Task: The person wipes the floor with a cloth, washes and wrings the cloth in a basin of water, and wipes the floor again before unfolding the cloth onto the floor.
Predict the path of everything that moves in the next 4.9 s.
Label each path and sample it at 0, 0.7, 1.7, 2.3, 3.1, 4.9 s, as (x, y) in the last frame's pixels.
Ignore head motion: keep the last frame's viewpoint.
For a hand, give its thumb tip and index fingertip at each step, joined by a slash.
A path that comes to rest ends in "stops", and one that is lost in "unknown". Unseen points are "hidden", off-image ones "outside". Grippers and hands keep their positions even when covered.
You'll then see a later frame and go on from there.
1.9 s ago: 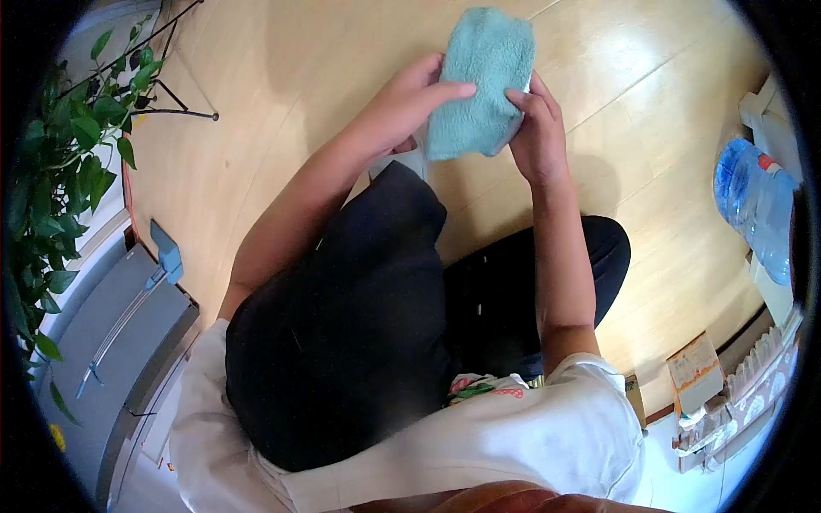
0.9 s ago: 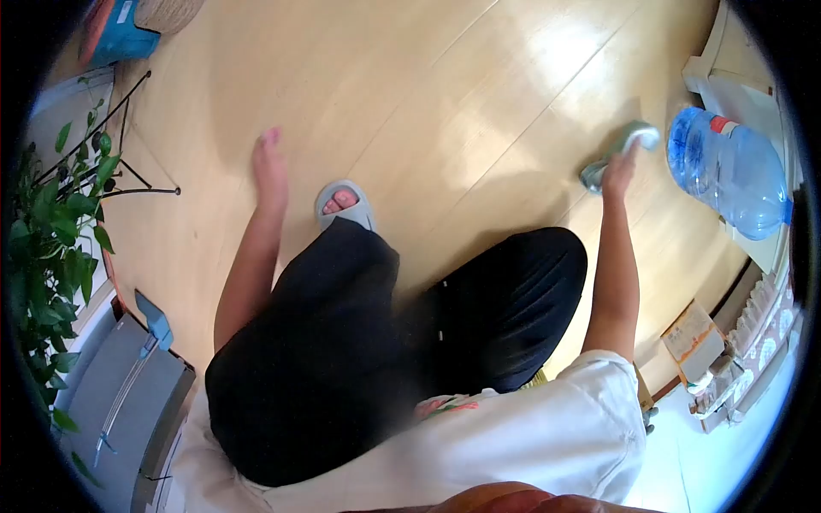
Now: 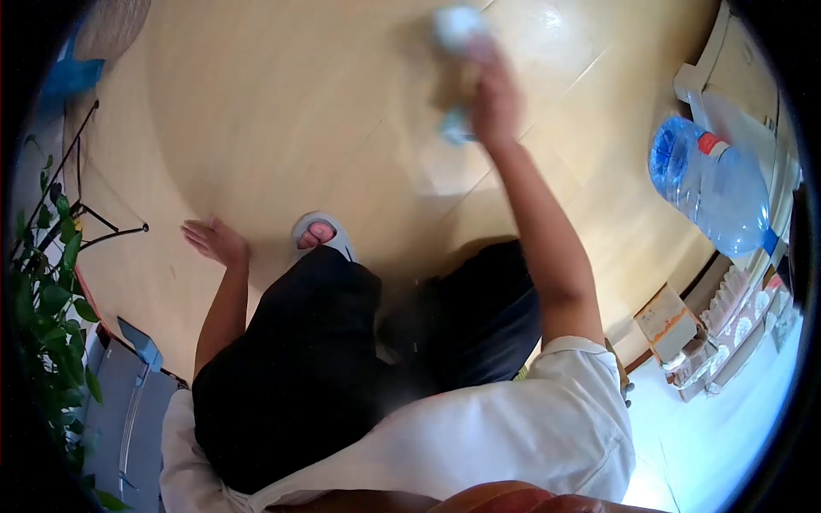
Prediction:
green and white cleaning cloth: (462, 71) (433, 57) (318, 74) (615, 203) (553, 121) (309, 61)
left hand: (213, 217)/(186, 223) (211, 216)/(194, 214) (212, 216)/(186, 224) (203, 221)/(197, 221) (204, 217)/(201, 221) (213, 169)/(195, 150)
right hand: (471, 77)/(467, 48) (424, 65)/(413, 34) (314, 79)/(291, 57) (619, 207)/(635, 196) (556, 135)/(568, 112) (318, 65)/(306, 45)

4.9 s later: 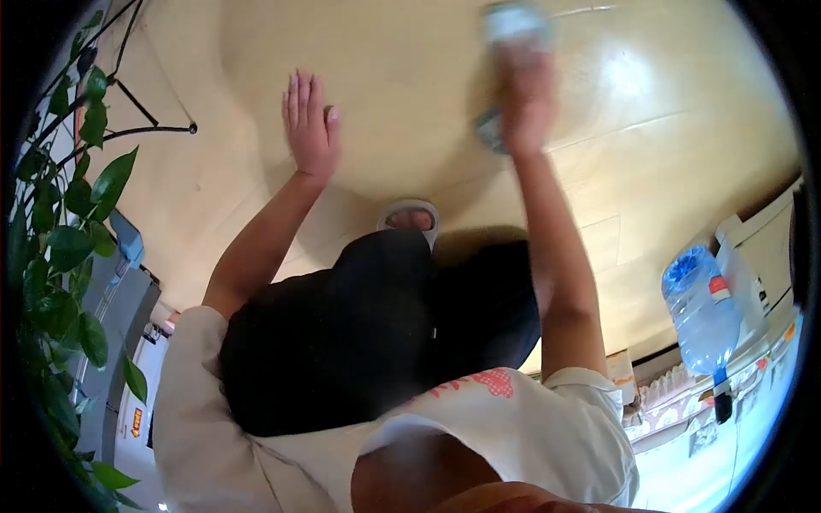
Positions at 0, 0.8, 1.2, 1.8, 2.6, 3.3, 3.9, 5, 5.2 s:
green and white cleaning cloth: (511, 71) (359, 147) (357, 138) outside outside outside outside (292, 12) outside
rope-wrapped cylinder: hidden hidden hidden hidden hidden hidden hidden (211, 71) (187, 92)
left hand: (332, 107)/(319, 75) (277, 149)/(260, 126) (279, 159)/(264, 133) (281, 162)/(266, 133) (281, 164)/(267, 134) (288, 164)/(266, 134) (310, 164)/(268, 129) (214, 85)/(142, 68) (198, 111)/(122, 114)
right hand: (518, 82)/(517, 53) (374, 160)/(351, 146) (361, 161)/(341, 138) outside outside outside unknown

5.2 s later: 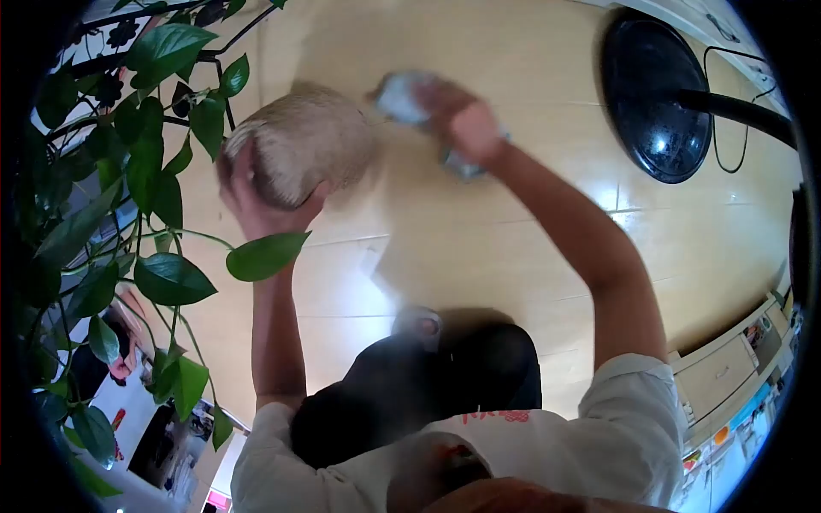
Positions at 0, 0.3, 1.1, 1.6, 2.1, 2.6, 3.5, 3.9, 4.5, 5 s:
green and white cleaning cloth: (434, 118) (499, 53) (410, 171) (485, 194) (567, 53) (466, 186) (650, 234) (391, 252) (418, 267) (368, 234)
rope-wrapped cylinder: (303, 146) (299, 210) (249, 228) outside outside (457, 1) outside outside outside outside
left hand: (325, 186)/(251, 138) (303, 262)/(230, 214) (238, 275)/(203, 265) (443, 13)/outside outside outside outside (456, 26)/outside (250, 309)/(267, 324) (242, 340)/(257, 345)
right hand: (440, 118)/(418, 91) (490, 20)/outside (413, 186)/(402, 166) (499, 179)/(479, 153) (570, 41)/(576, 21) (457, 195)/(445, 172) (662, 245)/(672, 228) (380, 254)/(373, 243) (419, 273)/(414, 254) (374, 238)/(375, 215)

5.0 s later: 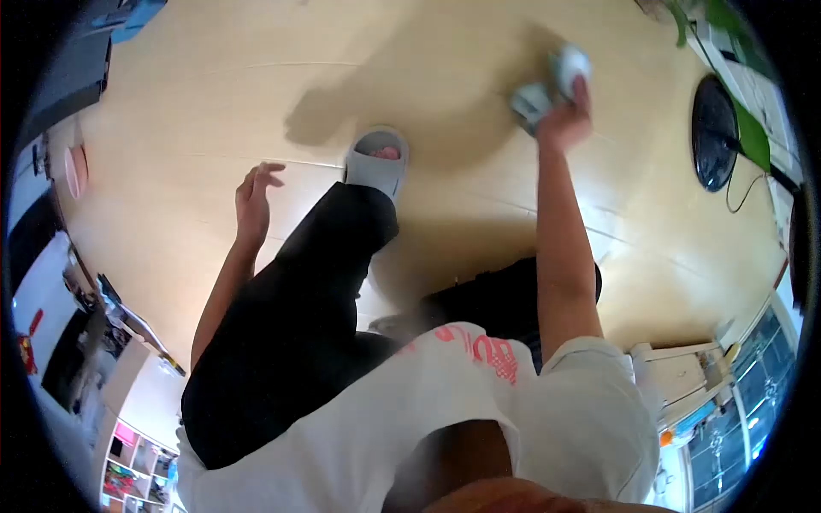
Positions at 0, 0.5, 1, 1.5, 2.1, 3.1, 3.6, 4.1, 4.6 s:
green and white cleaning cloth: (552, 87) (320, 68) (440, 19) (525, 25) outside (353, 17) outside outside outside
left hand: (263, 166)/(279, 183) (239, 136)/(254, 136) (238, 94)/(228, 80) (241, 90)/(225, 76) (235, 78)/(221, 65) outside stops
right hand: (564, 92)/(572, 76) (322, 68)/(304, 58) (444, 23)/(439, 4) (544, 26)/(549, 9) outside (351, 26)/(369, 5) outside outside outside

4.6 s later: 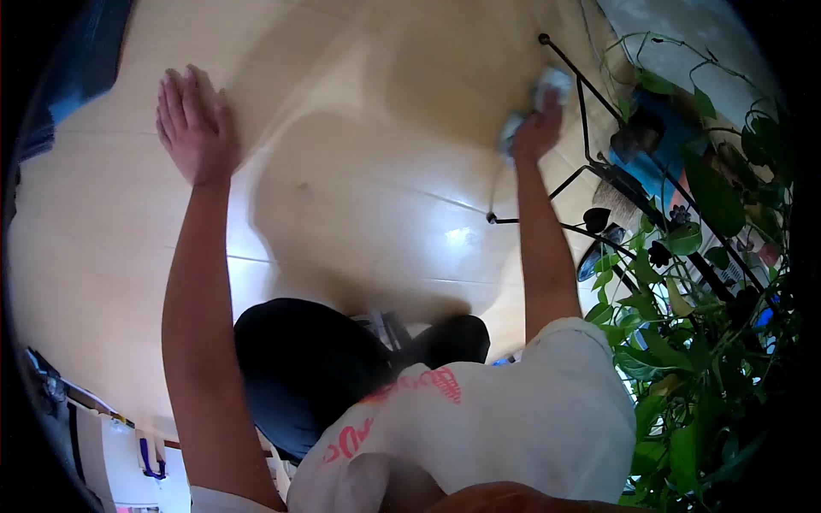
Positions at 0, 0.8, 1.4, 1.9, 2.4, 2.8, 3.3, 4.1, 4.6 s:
green and white cleaning cloth: (536, 113) (471, 80) (406, 48) outside outside outside outside outside outside
right hand: (539, 113)/(550, 90) (474, 75)/(485, 47) (411, 50)/(406, 26) outside outside outside outside outside outside

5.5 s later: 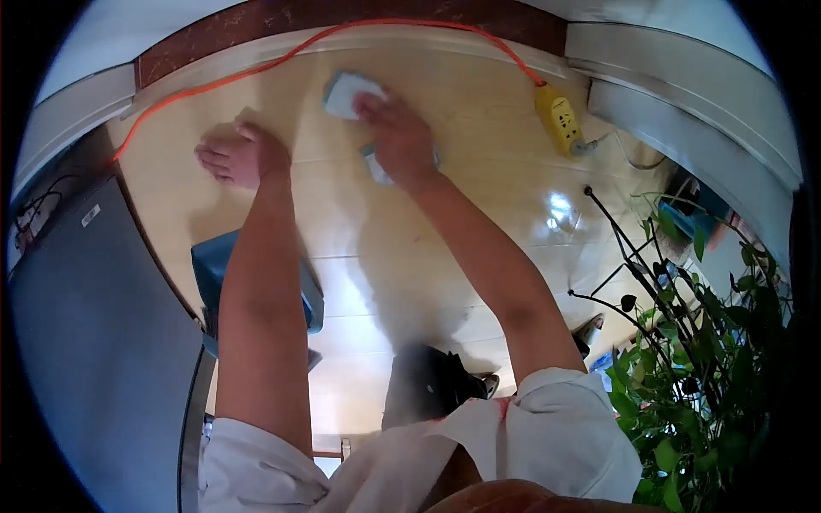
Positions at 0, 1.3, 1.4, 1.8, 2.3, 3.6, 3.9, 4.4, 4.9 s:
green and white cleaning cloth: (372, 118) (177, 76) (164, 81) (212, 57) (458, 107) (363, 210) (495, 168) (421, 259) hidden
right hand: (383, 118)/(366, 93) (153, 78)/(150, 71) (139, 80)/(135, 74) (196, 60)/(193, 59) (478, 104)/(464, 75) (358, 214)/(332, 213) (487, 142)/(475, 119) (414, 265)/(395, 262) unknown

